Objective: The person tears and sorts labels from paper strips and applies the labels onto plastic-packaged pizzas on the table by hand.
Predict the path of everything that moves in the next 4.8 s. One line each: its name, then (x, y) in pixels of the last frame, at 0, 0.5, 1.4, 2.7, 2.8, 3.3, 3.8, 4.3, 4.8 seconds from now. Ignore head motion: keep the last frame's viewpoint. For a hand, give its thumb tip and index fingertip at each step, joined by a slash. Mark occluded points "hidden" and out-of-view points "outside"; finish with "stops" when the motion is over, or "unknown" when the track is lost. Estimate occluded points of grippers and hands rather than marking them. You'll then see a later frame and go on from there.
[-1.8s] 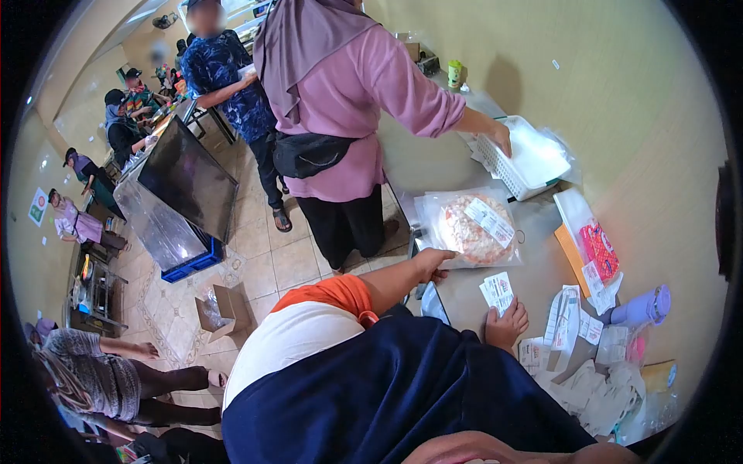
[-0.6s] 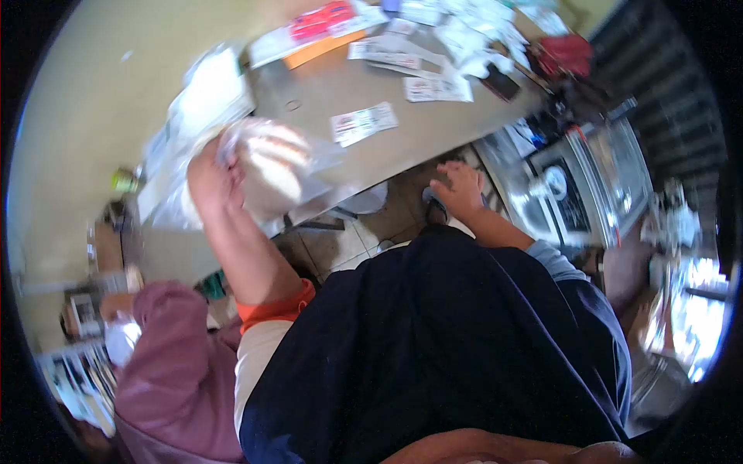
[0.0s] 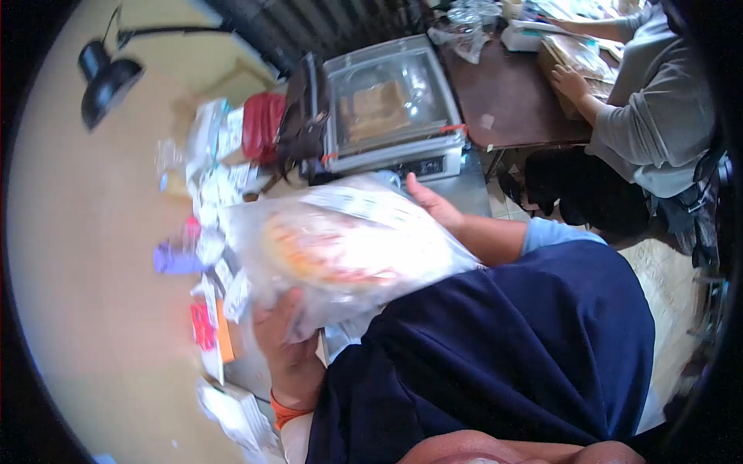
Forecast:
plastic-bagged pizza: (342, 241) (514, 67) (447, 87) hidden hidden hidden hidden hidden hidden
single white printed label: hidden hidden hidden (285, 332) (285, 331) (276, 334) (307, 394) (316, 412) (278, 414)
left hand: (292, 293)/(286, 263) (470, 91)/(467, 94) (305, 256)/(296, 252) (301, 423)/(291, 424) (302, 427)/(296, 426) (289, 421)/(282, 422) (299, 424)/(296, 425) (322, 423)/(329, 425) (321, 423)/(332, 418)
right hand: (409, 176)/(370, 209) (540, 69)/(546, 62) (404, 119)/(404, 101) (278, 339)/(272, 332) (274, 338)/(272, 332) (263, 338)/(262, 333) (299, 398)/(300, 397) (302, 414)/(307, 410) (286, 419)/(287, 417)

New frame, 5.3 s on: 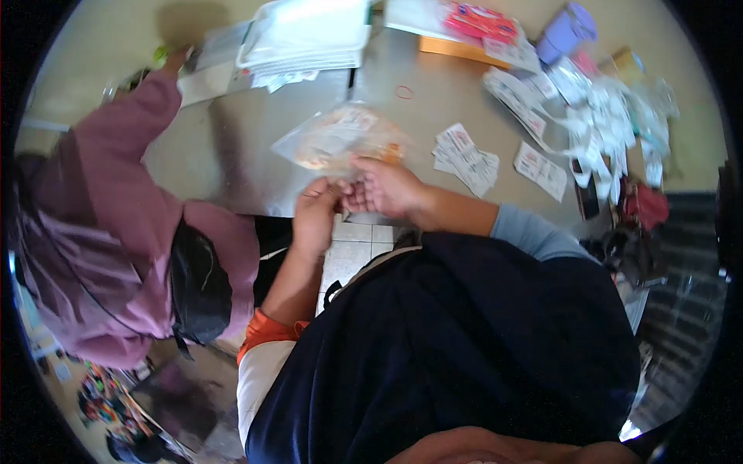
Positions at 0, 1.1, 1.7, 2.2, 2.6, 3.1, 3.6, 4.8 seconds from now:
plastic-bagged pizza: (346, 142) (590, 415) (570, 397) stops
single white printed label: (345, 128) hidden (591, 405) hidden hidden hidden hidden hidden
stack of white printed labels: (467, 159) (467, 159) (467, 159) (467, 159) (467, 159) (430, 175) (428, 167) (426, 167)
left hand: (340, 187)/(347, 188) (627, 357)/(619, 355) (626, 330)/(618, 331) (574, 256)/(565, 263) (426, 199)/(416, 181) (404, 199)/(390, 174) (402, 194)/(387, 171) (398, 195)/(382, 178)
right hand: (355, 155)/(343, 183) (613, 425)/(613, 417) (584, 391)/(580, 386) (609, 309)/(602, 311) (490, 217)/(499, 192) (428, 195)/(427, 157) (431, 187)/(431, 153) (436, 186)/(430, 154)

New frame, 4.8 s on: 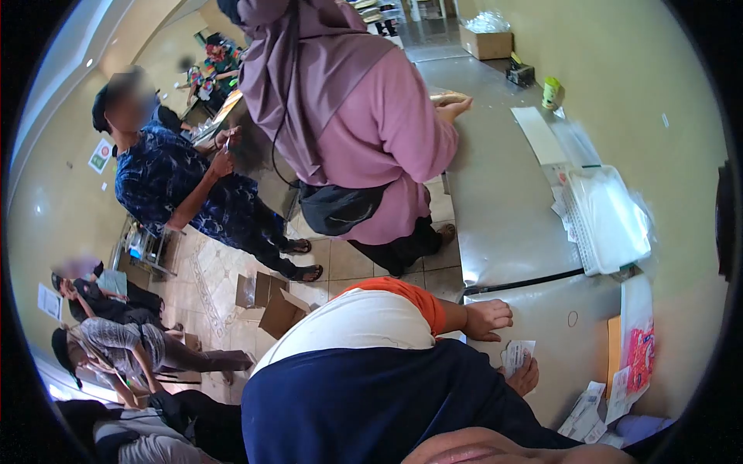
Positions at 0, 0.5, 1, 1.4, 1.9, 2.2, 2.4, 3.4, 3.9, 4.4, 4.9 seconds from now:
stack of white printed labels: (518, 356) (514, 356) (519, 357) (516, 357) (514, 356) (511, 352) (511, 348) (502, 344) (503, 337) (509, 329) (511, 321)
left hand: (496, 340)/(509, 325) (495, 341)/(508, 321) (497, 339)/(510, 320) (499, 342)/(511, 323) (498, 346)/(511, 326) (496, 357)/(511, 343) (494, 340)/(501, 332) (317, 338)/(309, 330) (210, 289)/(185, 279) (140, 273)/(134, 263) (169, 267)/(157, 240)
right hand: (505, 368)/(531, 356) (501, 365)/(529, 352) (501, 372)/(534, 362) (507, 372)/(526, 364) (522, 372)/(526, 362) (515, 367)/(518, 359) (520, 367)/(523, 358) (511, 357)/(516, 346) (512, 357)/(519, 348) (504, 346)/(514, 343) (509, 354)/(522, 346)

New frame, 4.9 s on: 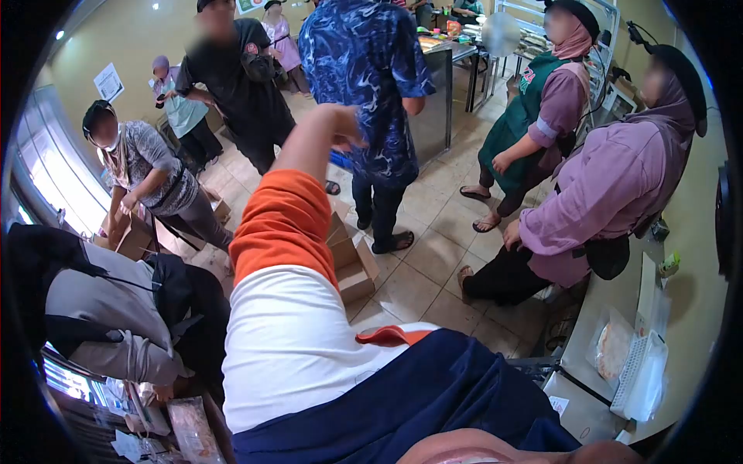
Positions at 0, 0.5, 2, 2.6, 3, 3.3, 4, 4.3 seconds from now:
stack of white printed labels: (557, 406) (557, 407) (547, 423) (556, 429) (551, 434) (549, 433) (547, 444) (548, 444)
left hand: (362, 147)/(360, 108) (321, 162)/(306, 159) (540, 414)/(561, 398) (547, 416)/(551, 413) (543, 421)/(556, 416) (543, 419)/(551, 416) (548, 426)/(564, 419) (548, 426)/(567, 420)
right hand: (542, 429)/(554, 428) (544, 432)/(557, 430) (541, 434)/(551, 431) (549, 440)/(563, 441) (541, 444)/(555, 442) (537, 443)/(551, 440) outside outside

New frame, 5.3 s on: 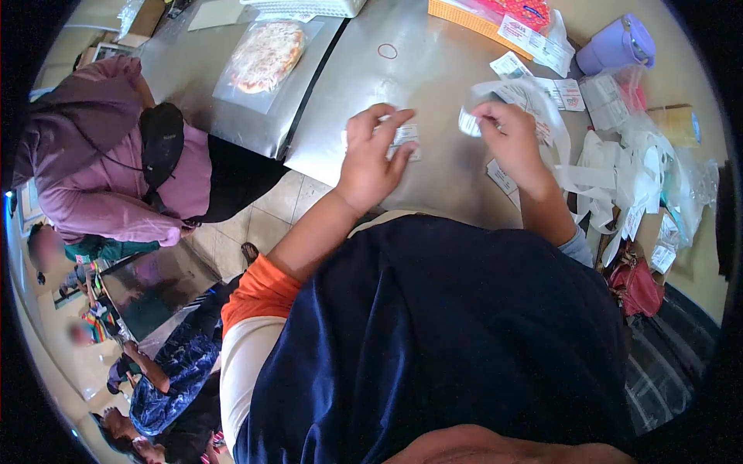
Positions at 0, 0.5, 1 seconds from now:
left hand: (409, 146)/(410, 117) (422, 150)/(419, 141) (443, 180)/(445, 164)
right hand: (485, 118)/(481, 111) (461, 127)/(465, 121) (497, 184)/(498, 168)

